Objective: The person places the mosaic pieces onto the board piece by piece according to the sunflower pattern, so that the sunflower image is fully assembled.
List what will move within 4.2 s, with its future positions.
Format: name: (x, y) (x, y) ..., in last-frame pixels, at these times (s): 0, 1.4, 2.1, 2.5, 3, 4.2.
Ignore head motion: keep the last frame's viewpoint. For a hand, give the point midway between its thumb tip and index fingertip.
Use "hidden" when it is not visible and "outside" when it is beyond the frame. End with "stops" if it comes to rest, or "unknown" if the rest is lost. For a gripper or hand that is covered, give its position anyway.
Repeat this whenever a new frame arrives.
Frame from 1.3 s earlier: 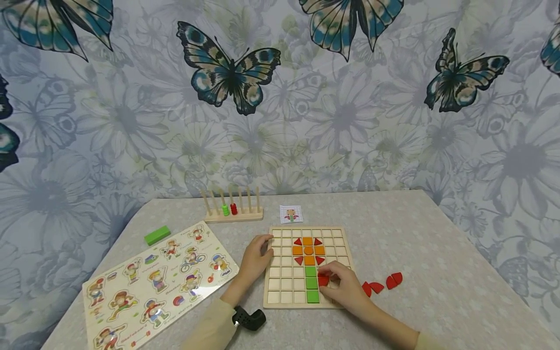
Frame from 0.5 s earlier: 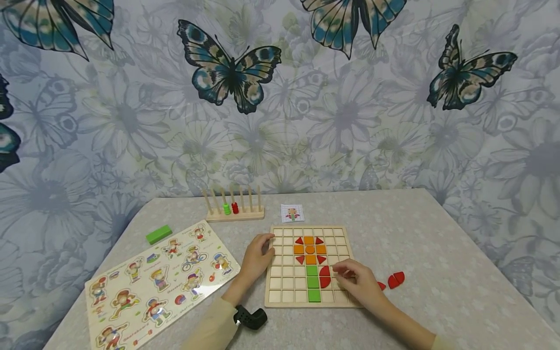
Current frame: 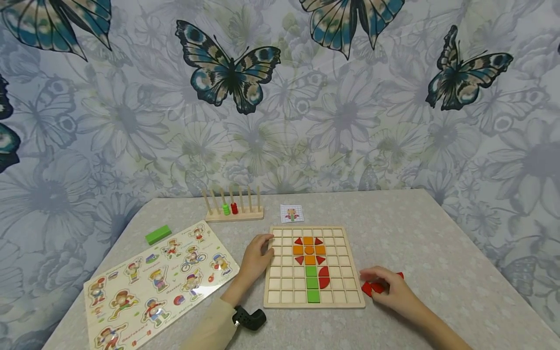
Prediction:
red quarter-circle mosaic piece: (367, 289) (352, 271) (333, 269) stops
right hand: (356, 281) (341, 269) (323, 269) (325, 268) (353, 270) (362, 283)

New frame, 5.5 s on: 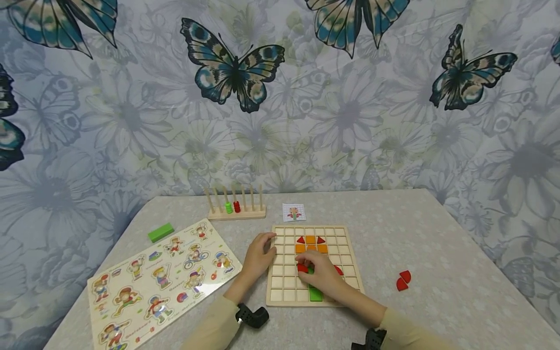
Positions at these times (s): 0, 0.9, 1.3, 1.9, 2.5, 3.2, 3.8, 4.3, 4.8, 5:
red quarter-circle mosaic piece: (402, 285) (402, 285) (402, 285) (403, 284) (402, 282) (373, 278) (315, 269) (292, 268) stops
right hand: (289, 267) (299, 265) (345, 261) (390, 279) (390, 278) (360, 276) (303, 264) (281, 264) stops

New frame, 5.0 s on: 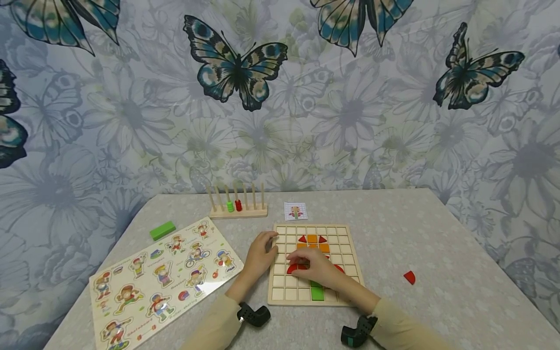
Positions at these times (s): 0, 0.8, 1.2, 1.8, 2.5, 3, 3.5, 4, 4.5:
red quarter-circle mosaic piece: (409, 277) (409, 277) (409, 277) (411, 276) (402, 270) (401, 273) (375, 266) (322, 268) (304, 278)
right hand: (281, 265) (293, 263) (340, 265) (397, 270) (394, 266) (390, 269) (364, 263) (310, 266) (292, 278)

